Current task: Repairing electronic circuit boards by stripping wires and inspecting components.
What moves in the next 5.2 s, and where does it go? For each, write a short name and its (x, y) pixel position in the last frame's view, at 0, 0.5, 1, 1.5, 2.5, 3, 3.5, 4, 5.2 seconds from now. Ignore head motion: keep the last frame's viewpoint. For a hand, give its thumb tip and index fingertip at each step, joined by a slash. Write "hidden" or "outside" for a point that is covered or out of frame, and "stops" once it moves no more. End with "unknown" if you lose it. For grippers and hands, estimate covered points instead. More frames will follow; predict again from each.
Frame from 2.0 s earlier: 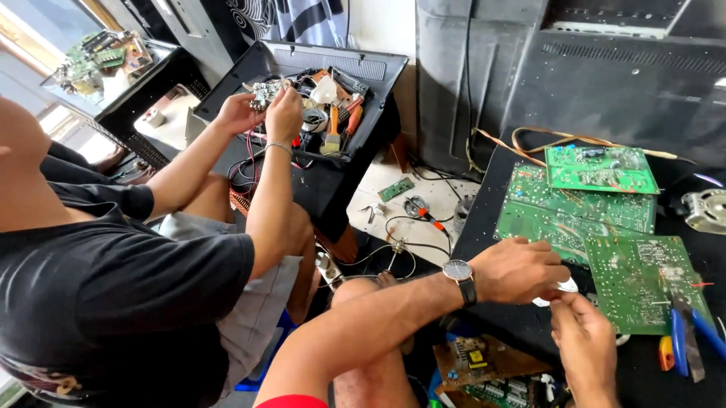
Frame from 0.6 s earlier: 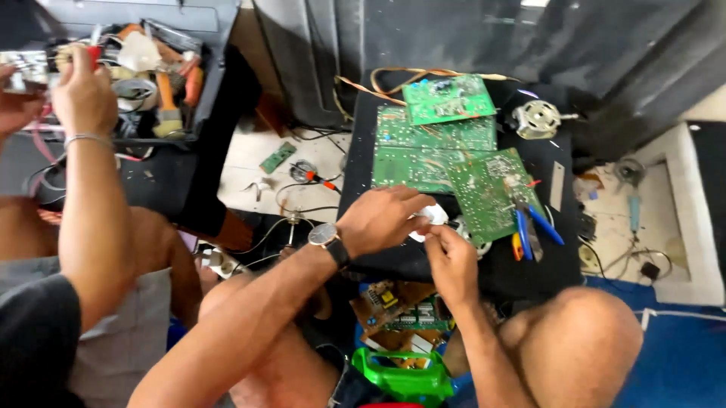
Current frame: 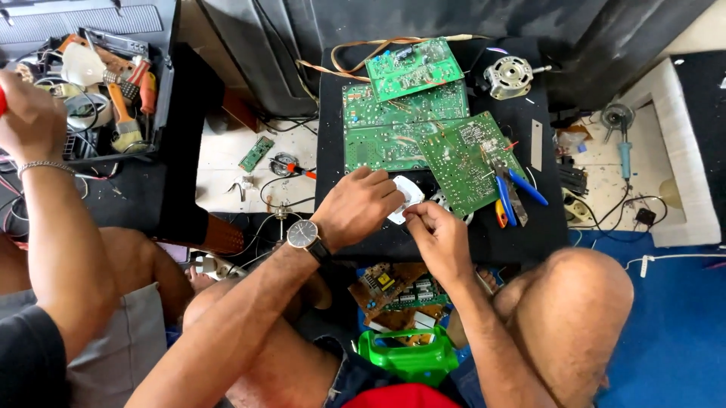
small white plastic component with wires: (405, 198) (406, 196) (405, 193) (408, 198) (410, 201) (414, 210) (416, 215) (420, 212) (417, 199)
left hand: (402, 201)/(388, 206) (400, 199)/(388, 208) (400, 207)/(392, 217) (400, 203)/(396, 207) (417, 220)/(415, 242) (410, 203)/(404, 223) (421, 210)/(413, 208) (416, 200)/(407, 205) (417, 197)/(411, 205)
right hand: (408, 216)/(399, 212) (409, 222)/(404, 220) (410, 226)/(403, 226) (405, 224)/(401, 216) (418, 220)/(416, 242) (432, 230)/(443, 201) (435, 194)/(434, 188) (471, 185)/(460, 185) (430, 217)/(427, 230)

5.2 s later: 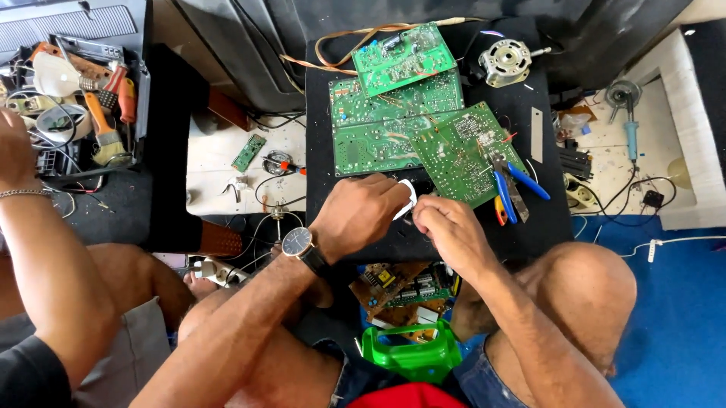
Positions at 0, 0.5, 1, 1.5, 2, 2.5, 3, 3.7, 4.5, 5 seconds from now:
small white plastic component with wires: (405, 198) (407, 198) (401, 204) (402, 202) (396, 206) (394, 208) (398, 224) (402, 219) (392, 220) (391, 221)
left hand: (404, 197)/(399, 205) (399, 198)/(392, 211) (390, 198)/(381, 205) (389, 193)/(382, 208) (387, 195)/(383, 212) (387, 184)/(382, 212) (406, 206)/(391, 211) (405, 209)/(396, 198) (398, 207)/(394, 201) (394, 203)/(387, 208)
right hand: (420, 215)/(417, 229) (400, 220)/(395, 232) (393, 227)/(392, 237) (376, 236)/(385, 224) (400, 259)/(385, 229) (358, 290)/(339, 286) (414, 198)/(407, 214) (416, 204)/(410, 203) (411, 202)/(409, 200) (403, 211)/(400, 209)

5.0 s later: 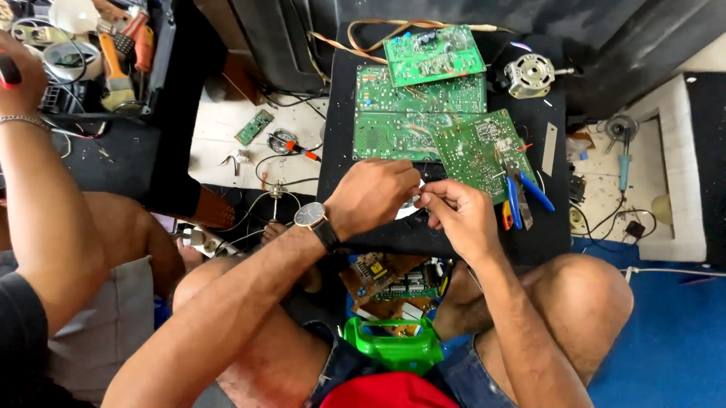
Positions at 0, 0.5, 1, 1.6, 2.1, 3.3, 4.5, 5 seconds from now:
right hand: (423, 197)/(419, 195) (424, 196)/(419, 195) (423, 199)/(418, 191) (429, 195)/(434, 181) (424, 196)/(425, 189) (426, 188)/(422, 189) (421, 200)/(412, 209) (423, 211)/(419, 206)

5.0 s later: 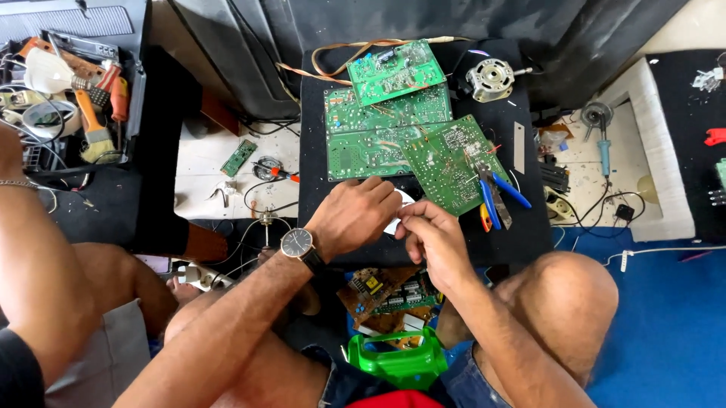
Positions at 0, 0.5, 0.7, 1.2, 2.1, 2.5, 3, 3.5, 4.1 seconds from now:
left hand: (397, 205)/(387, 209) (391, 200)/(387, 206) (394, 198)/(387, 206) (389, 194)/(385, 215) (394, 202)/(386, 217) (395, 201)/(386, 207) (396, 207)/(388, 213) (399, 203)/(391, 213) (399, 222)/(390, 196)
right hand: (404, 219)/(400, 215) (402, 218)/(393, 215) (401, 214)/(392, 211) (394, 210)/(391, 211) (403, 208)/(400, 211) (407, 208)/(397, 197) (419, 195)/(406, 218) (411, 210)/(411, 203) (405, 210)/(399, 208)

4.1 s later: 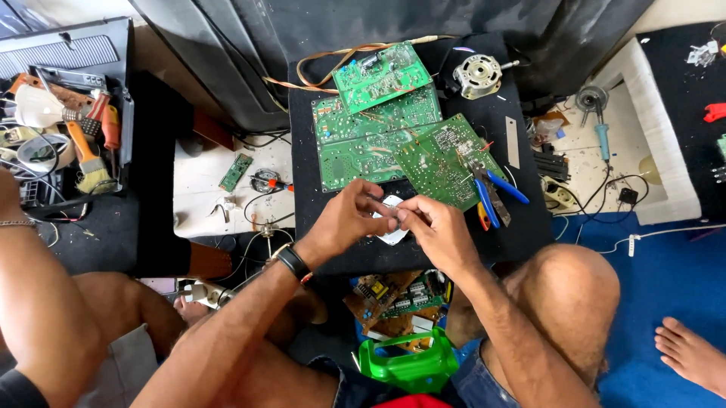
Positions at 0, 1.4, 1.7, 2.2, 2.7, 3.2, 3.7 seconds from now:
small white plastic component with wires: (391, 222) (384, 236) stops
left hand: (395, 227)/(384, 200) (395, 220)/(394, 207) (389, 210)/(388, 212) stops

